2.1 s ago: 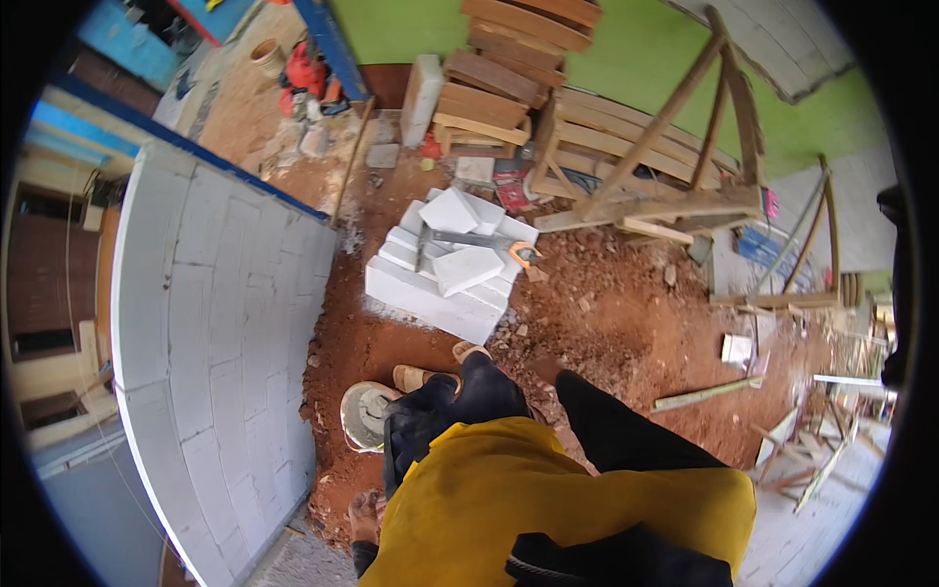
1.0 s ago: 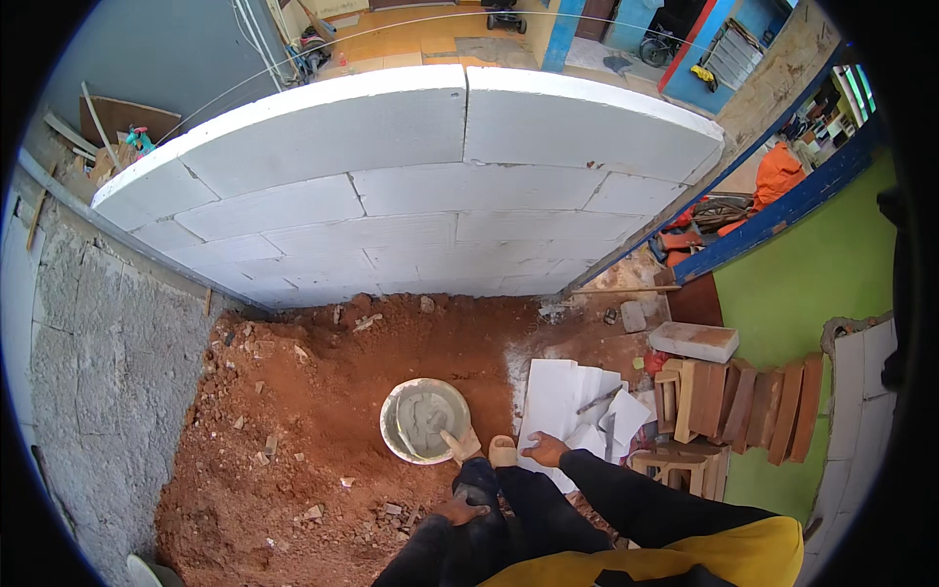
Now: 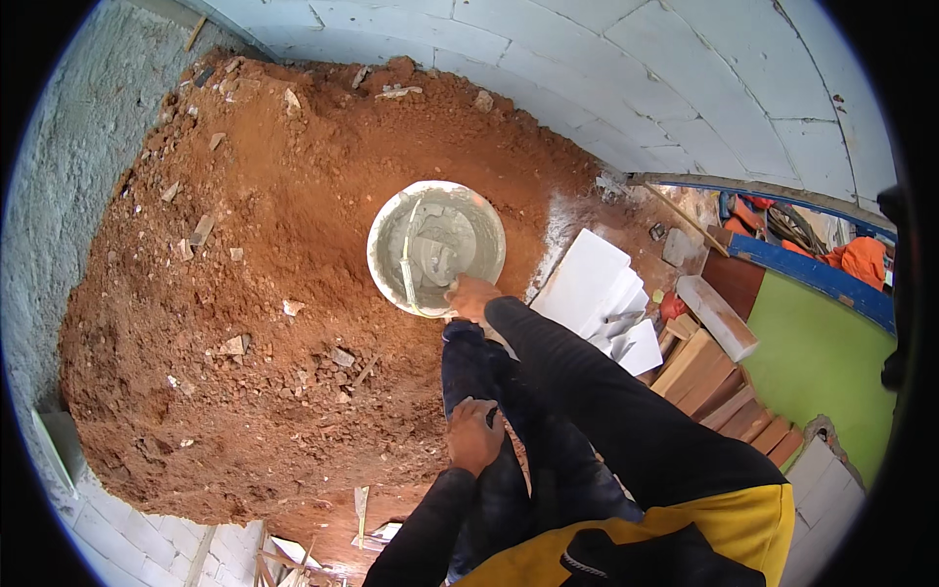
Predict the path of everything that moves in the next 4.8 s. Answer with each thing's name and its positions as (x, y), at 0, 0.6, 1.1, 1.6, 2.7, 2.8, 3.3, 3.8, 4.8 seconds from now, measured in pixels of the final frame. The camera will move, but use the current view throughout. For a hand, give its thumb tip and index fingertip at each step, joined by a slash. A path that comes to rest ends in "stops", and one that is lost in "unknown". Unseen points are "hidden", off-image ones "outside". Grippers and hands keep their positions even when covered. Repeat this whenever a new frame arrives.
steel trowel with wooden handle: (442, 267) (454, 276) (457, 277) (768, 246) hidden hidden hidden hidden (537, 260)
left hand: (498, 415)/(493, 403) (494, 417)/(490, 406) (492, 412)/(486, 399) (482, 376)/(468, 347) (455, 339)/(439, 309) (443, 344)/(429, 315) (377, 373)/(373, 350) (371, 380)/(371, 363) (502, 405)/(454, 379)
right hand: (449, 291)/(460, 281) (460, 292)/(469, 276) (488, 296)/(494, 300) (724, 313)/(703, 325) unknown

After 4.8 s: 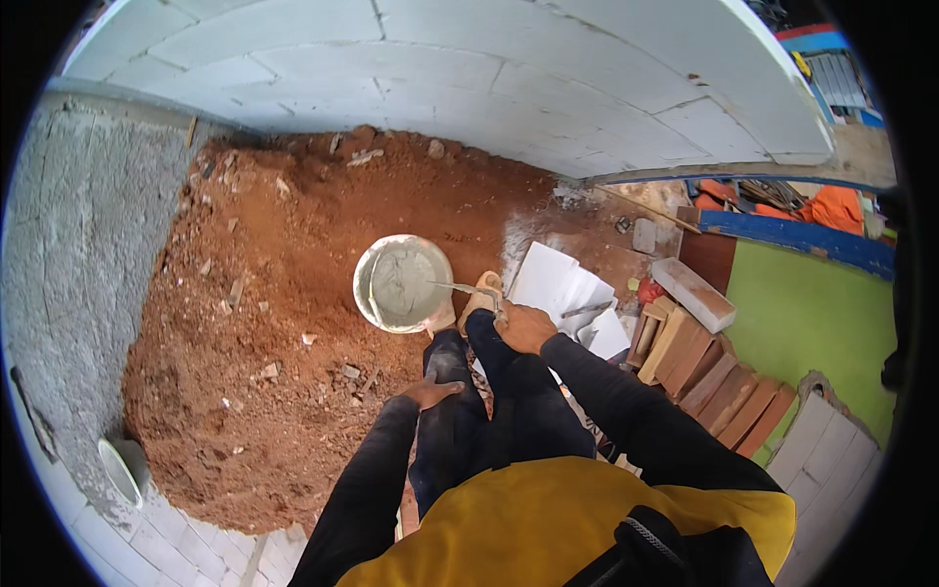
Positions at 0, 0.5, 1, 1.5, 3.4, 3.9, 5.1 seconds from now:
steel trowel with wooden handle: (445, 286) (405, 299) (475, 291) (795, 110) (749, 197) (421, 291) (456, 315)
left hand: (456, 388)/(428, 375) (475, 419)/(428, 393) (442, 383)/(430, 373) (385, 347)/(373, 336) (350, 348)/(350, 352) (432, 418)/(402, 381) (424, 403)/(434, 350)
right hand: (501, 320)/(507, 311) (417, 315)/(427, 317) (517, 319)/(523, 342) (773, 161)/(770, 172) (722, 231)/(723, 240) (432, 320)/(429, 332) (459, 435)/(461, 429)

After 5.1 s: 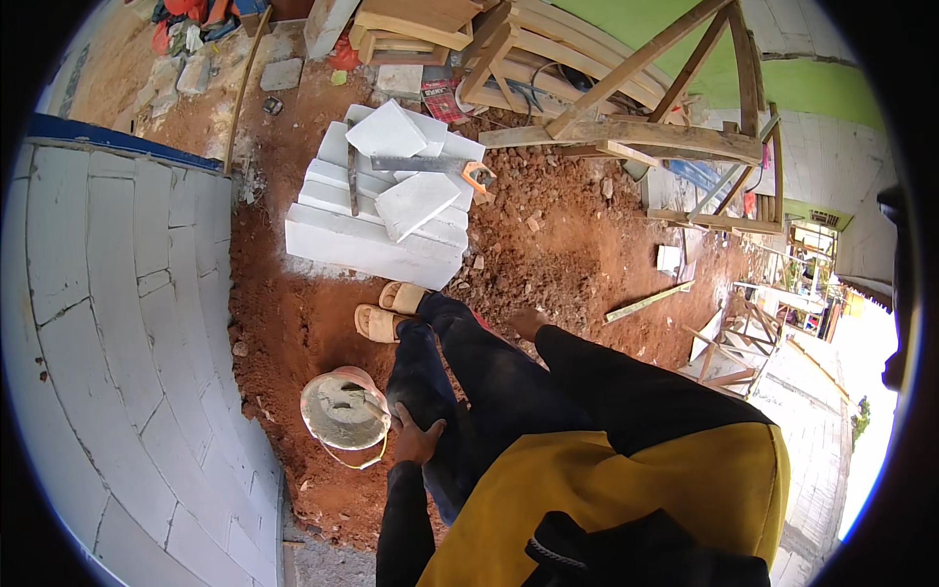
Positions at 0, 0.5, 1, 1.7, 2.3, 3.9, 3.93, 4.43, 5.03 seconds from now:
steel trowel with wooden handle: (348, 401) (348, 401) hidden hidden hidden (354, 418) (354, 416) (358, 419) (353, 483)
square white cut concrete block: (425, 135) (425, 135) (425, 135) (424, 114) (468, 104) (480, 470) (482, 468) (462, 464) (410, 498)
left hand: (443, 424)/(394, 403) (441, 389)/(389, 383) (442, 360)/(423, 365) (479, 338)/(466, 348) (483, 335)/(474, 344) (508, 461)/(518, 469) (508, 457)/(519, 465) (487, 448)/(499, 457) (437, 475)/(430, 486)
right hand: (511, 326)/(506, 319) (536, 261)/(557, 249) (442, 137)/(454, 147) (431, 113)/(435, 118) (474, 102)/(493, 88) (358, 387)/(364, 372) (356, 381)/(358, 370) (366, 385)/(351, 367) (346, 427)/(331, 412)

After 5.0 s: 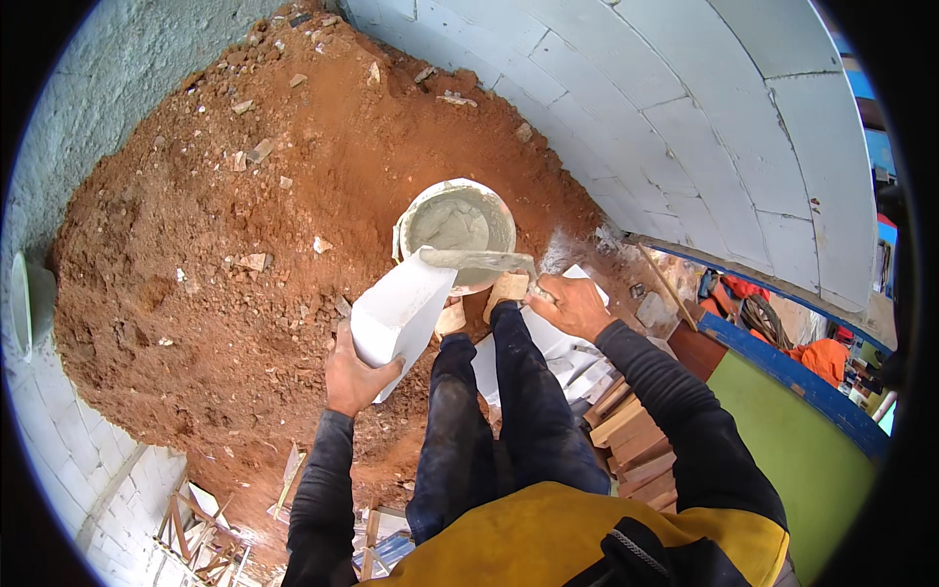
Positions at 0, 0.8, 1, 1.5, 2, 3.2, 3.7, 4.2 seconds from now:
steel trowel with wooden handle: (477, 261) (445, 280) (450, 244) (463, 261) (428, 279) hidden (596, 316) (596, 316)
square white cut concrete block: (401, 316) (400, 310) (401, 315) (400, 311) (395, 303) (729, 305) (851, 286) (890, 254)
left hand: (399, 358)/(357, 315) (401, 343)/(355, 296) (396, 349)/(351, 297) (397, 348)/(351, 295) (399, 333)/(349, 289) (819, 280)/(731, 183) (871, 278)/(839, 229) unknown
right hand: (529, 303)/(543, 293) (518, 323)/(538, 316) (497, 302)/(514, 297) (509, 325)/(527, 318) (480, 338)/(502, 330) (752, 372)/(710, 301) (840, 341)/(818, 297) (882, 294)/(861, 260)

